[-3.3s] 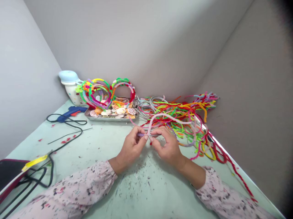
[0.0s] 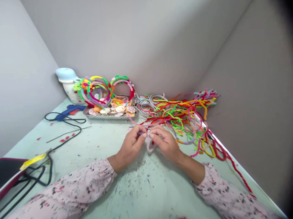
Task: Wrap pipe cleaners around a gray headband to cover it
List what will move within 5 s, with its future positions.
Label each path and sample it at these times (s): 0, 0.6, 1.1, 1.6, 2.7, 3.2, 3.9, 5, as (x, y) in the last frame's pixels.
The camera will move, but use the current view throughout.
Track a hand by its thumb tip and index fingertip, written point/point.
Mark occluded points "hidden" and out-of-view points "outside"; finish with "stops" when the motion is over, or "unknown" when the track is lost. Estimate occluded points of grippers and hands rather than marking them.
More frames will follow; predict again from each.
gray headband partly wrapped in purple: (145, 133) (147, 126) (148, 126) (148, 125) (148, 130) stops
light pink pipe cleaner: (150, 150) (149, 145) (150, 147) (149, 144) (151, 152) (152, 156) stops
left hand: (147, 134)/(147, 136) (146, 132)/(147, 135) (147, 132)/(146, 136) (143, 128)/(142, 132) (145, 130)/(145, 134) (146, 131)/(146, 134) stops
right hand: (151, 135)/(149, 138) (153, 132)/(151, 132) (151, 134)/(150, 131) (150, 135)/(153, 124) (154, 134)/(151, 130) (151, 137)/(147, 137) (152, 137)/(148, 136) (151, 137)/(149, 133)

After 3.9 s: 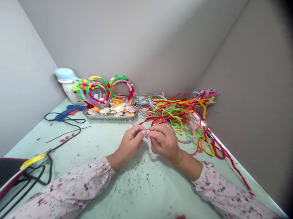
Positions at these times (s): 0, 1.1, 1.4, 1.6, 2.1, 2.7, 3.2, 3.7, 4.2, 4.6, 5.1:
gray headband partly wrapped in purple: (148, 131) (148, 129) (148, 129) (148, 130) (148, 132) (147, 133) (146, 133) (146, 135) (146, 136) stops
light pink pipe cleaner: (152, 153) (150, 153) (151, 153) (153, 152) (155, 151) (156, 150) (159, 149) (161, 147) (161, 146) (162, 146) (171, 144)
left hand: (147, 131)/(146, 135) (146, 131)/(147, 133) (147, 132)/(148, 133) (147, 132)/(149, 134) (147, 133)/(149, 134) (147, 133)/(149, 136) (146, 136)/(148, 135) (147, 138)/(147, 138) stops

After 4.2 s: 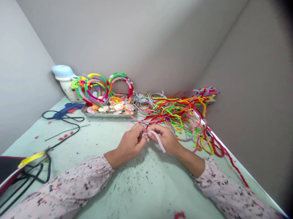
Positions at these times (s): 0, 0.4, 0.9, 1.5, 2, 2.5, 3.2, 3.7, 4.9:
light pink pipe cleaner: (161, 144) (162, 144) (170, 141) (165, 126) (165, 125) stops

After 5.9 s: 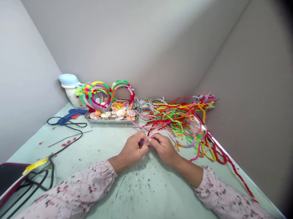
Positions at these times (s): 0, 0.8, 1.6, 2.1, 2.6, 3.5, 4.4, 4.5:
light pink pipe cleaner: (161, 128) (160, 125) (159, 124) (158, 124) (156, 125) (157, 128) (162, 126) (163, 126)
left hand: (145, 144)/(146, 144) (146, 140)/(144, 141) (145, 139)/(145, 140) (146, 139)/(145, 139) (146, 138)/(144, 138) stops
right hand: (149, 139)/(149, 143) (151, 139)/(152, 140) (150, 139)/(147, 137) (151, 139)/(147, 137) (151, 139)/(146, 136) (150, 138)/(149, 138) (150, 137)/(148, 141) (150, 138)/(149, 143)

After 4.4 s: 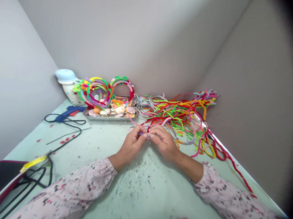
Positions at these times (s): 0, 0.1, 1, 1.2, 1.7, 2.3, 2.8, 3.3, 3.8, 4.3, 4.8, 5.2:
gray headband partly wrapped in purple: (146, 134) (146, 134) (148, 126) (149, 125) (150, 125) (157, 125) (149, 124) (149, 124) (148, 125) (146, 133) (147, 129) (148, 126)
light pink pipe cleaner: (163, 123) (163, 123) (160, 121) (153, 131) (150, 134) (145, 144) (150, 145) (150, 144) (150, 147) (151, 149) (151, 147) (151, 146)
left hand: (148, 134)/(146, 136) (148, 134)/(146, 136) (148, 135)/(148, 139) (146, 132)/(146, 136) (142, 128)/(142, 133) (139, 127)/(140, 131) (144, 130)/(143, 134) (145, 133)/(146, 136) (146, 132)/(145, 138) (145, 138)/(144, 138) (147, 135)/(148, 132) (145, 132)/(146, 134)
right hand: (151, 135)/(149, 138) (151, 135)/(149, 140) (152, 134)/(150, 135) (156, 131)/(155, 129) (147, 141)/(143, 135) (149, 150)/(145, 146) (156, 133)/(153, 127) (153, 133)/(150, 132) (152, 133)/(149, 132) (152, 133)/(149, 132) (154, 132)/(150, 131) (154, 133)/(150, 130)

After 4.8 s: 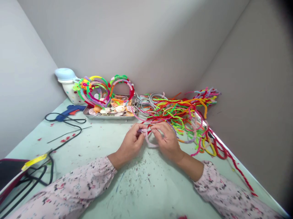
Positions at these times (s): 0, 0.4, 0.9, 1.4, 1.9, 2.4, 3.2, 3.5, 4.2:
gray headband partly wrapped in purple: (146, 128) (148, 125) (148, 127) (148, 127) (148, 128) (148, 131) (148, 132) (148, 132) (145, 135)
light pink pipe cleaner: (151, 145) (151, 144) (151, 146) (153, 147) (155, 148) (157, 146) (159, 146) (159, 145) (161, 143)
left hand: (147, 133)/(148, 131) (145, 131)/(146, 133) (147, 133)/(147, 135) stops
right hand: (153, 130)/(150, 129) (154, 132)/(150, 128) (149, 135)/(148, 132) (149, 135)/(149, 132) (150, 136)/(148, 134) (148, 137)/(150, 136) (148, 138)/(150, 138) stops

